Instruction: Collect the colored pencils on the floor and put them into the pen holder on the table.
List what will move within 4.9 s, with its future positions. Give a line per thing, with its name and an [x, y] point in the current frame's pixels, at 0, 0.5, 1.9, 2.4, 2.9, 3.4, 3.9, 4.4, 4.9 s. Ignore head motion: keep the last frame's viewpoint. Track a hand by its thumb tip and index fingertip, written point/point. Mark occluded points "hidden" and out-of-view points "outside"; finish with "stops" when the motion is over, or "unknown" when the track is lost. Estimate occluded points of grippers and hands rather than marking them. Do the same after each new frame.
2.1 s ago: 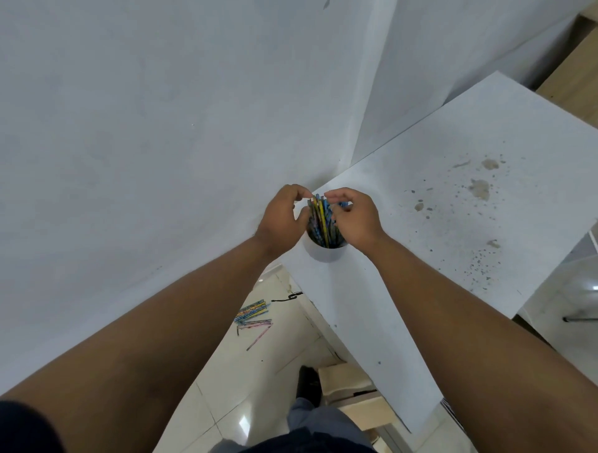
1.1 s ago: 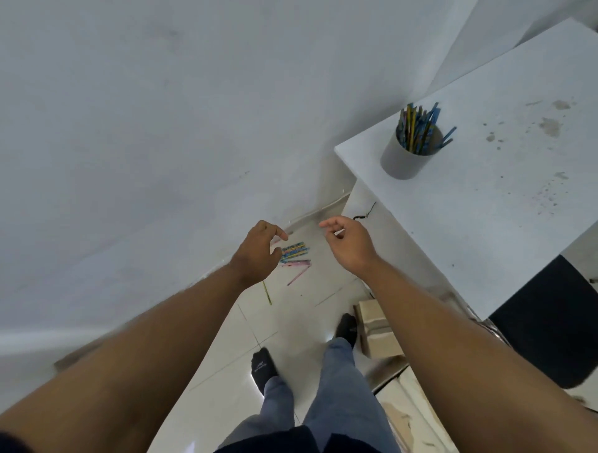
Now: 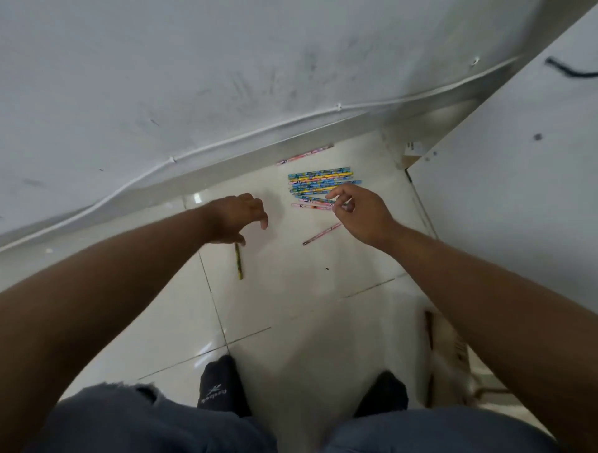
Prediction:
bunch of colored pencils: [320, 190] [320, 190] [329, 193] [325, 198] [326, 173] [330, 109] hidden hidden hidden
left hand: [243, 247]/[264, 227] [246, 239]/[248, 234] [314, 191]/[313, 180] [306, 195]/[311, 187] [313, 178]/[305, 173] [316, 139]/[307, 151] unknown
right hand: [338, 210]/[331, 205] [326, 229]/[326, 216] [343, 214]/[342, 210] [355, 218]/[347, 202] [364, 206]/[376, 212] [384, 173]/[408, 193] unknown

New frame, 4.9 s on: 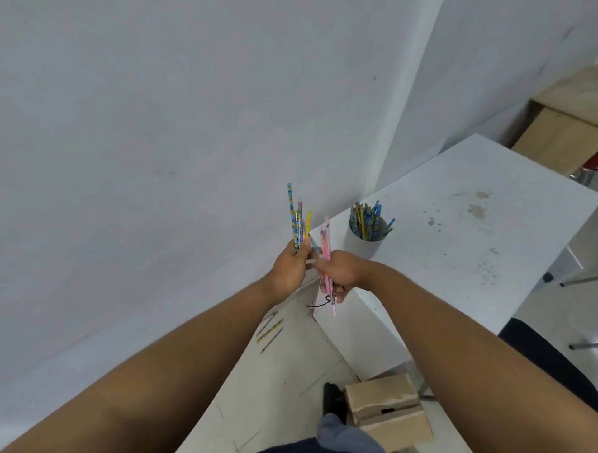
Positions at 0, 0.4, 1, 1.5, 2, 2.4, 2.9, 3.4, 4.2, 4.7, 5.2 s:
bunch of colored pencils: [301, 234] [334, 214] [364, 185] [368, 183] [377, 194] [373, 190] [372, 219] stops
left hand: [306, 239]/[315, 246] [340, 211]/[339, 225] [370, 186]/[371, 189] [376, 186]/[376, 190] [378, 201]/[377, 206] [381, 208]/[380, 205] [356, 205]/[357, 200] [307, 232]/[305, 223] [239, 305]/[236, 293] [252, 337]/[249, 326] [259, 331]/[257, 321]
right hand: [316, 263]/[324, 284] [346, 250]/[351, 254] [371, 224]/[374, 219] [375, 216]/[371, 216] [381, 160]/[377, 154] [373, 180]/[366, 171] [371, 188]/[362, 186] [337, 211]/[329, 200] [280, 301]/[276, 284] [281, 334]/[280, 319] [277, 337]/[273, 322]

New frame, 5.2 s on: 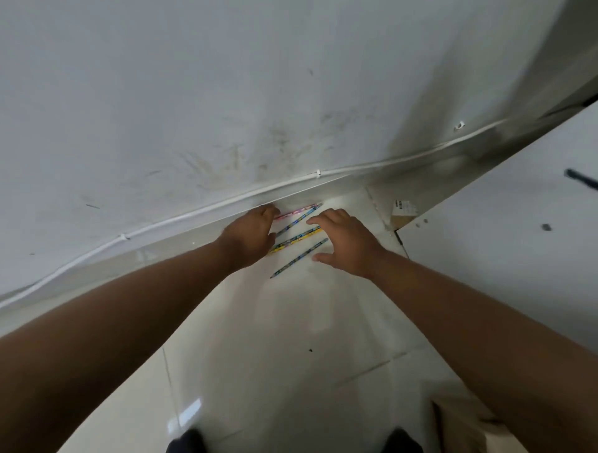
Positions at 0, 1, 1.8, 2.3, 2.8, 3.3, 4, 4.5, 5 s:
small bunch of colored pencils: [295, 239] [304, 242] [314, 230] [323, 214] [356, 202] hidden hidden hidden hidden
left hand: [274, 234]/[275, 212] [278, 231]/[280, 225] [281, 229]/[279, 231] [310, 203]/[315, 222] [379, 199]/[369, 228] unknown
right hand: [313, 259]/[311, 223] [327, 251]/[319, 242] [341, 238]/[336, 232] [332, 219]/[332, 232] [359, 257]/[348, 241] unknown

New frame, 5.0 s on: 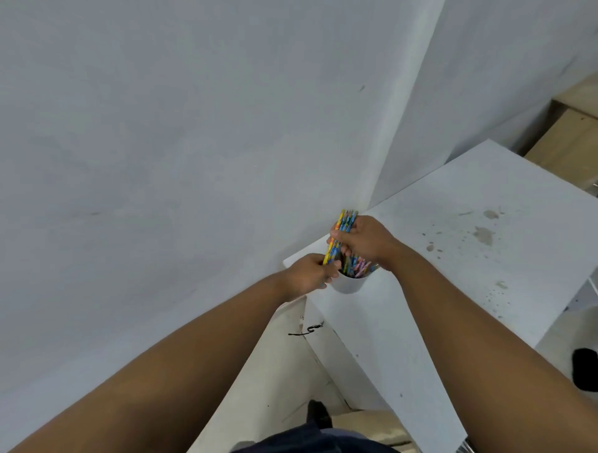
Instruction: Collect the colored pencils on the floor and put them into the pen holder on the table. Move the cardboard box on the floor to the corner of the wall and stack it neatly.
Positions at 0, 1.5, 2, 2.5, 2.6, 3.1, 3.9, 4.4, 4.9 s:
brown cardboard box with slit top: [374, 430] [374, 430] [374, 430] [374, 430] [374, 430] [374, 430] [374, 430] outside outside
left hand: [339, 264]/[337, 273] [311, 262]/[309, 254] [258, 348]/[256, 337] outside/[269, 440] outside/[275, 451] outside outside outside/[337, 438] [340, 450]/[339, 446]
right hand: [334, 232]/[333, 241] [354, 246]/[354, 232] [321, 339]/[324, 322] outside/[350, 439] outside outside outside [386, 452]/[411, 442] [388, 452]/[408, 438]

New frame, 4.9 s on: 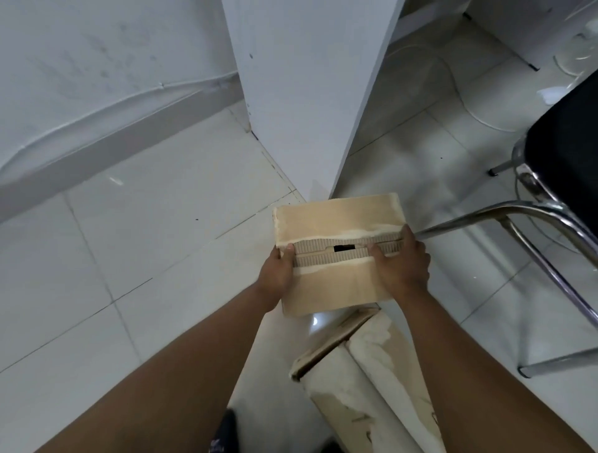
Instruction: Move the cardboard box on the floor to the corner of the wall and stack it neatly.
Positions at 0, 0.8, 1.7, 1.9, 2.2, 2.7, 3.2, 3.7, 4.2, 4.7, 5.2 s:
brown cardboard box with slit top: [341, 252] [185, 267] hidden hidden hidden hidden outside outside outside outside outside

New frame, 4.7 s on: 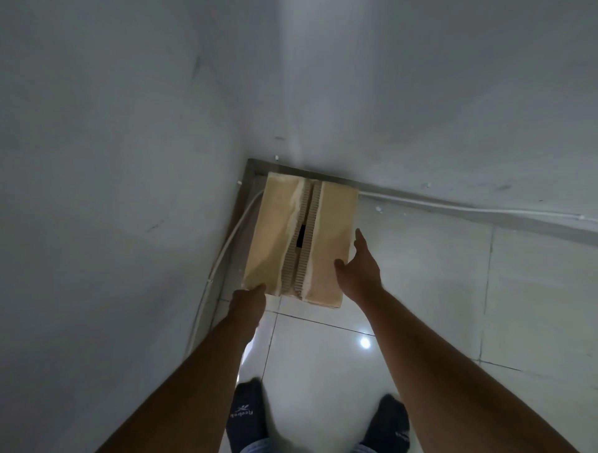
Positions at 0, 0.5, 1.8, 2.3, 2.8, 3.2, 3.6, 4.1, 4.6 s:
left hand: [265, 285]/[258, 296] [316, 315]/[250, 260] unknown
right hand: [339, 260]/[355, 229] [434, 294]/[481, 231] unknown

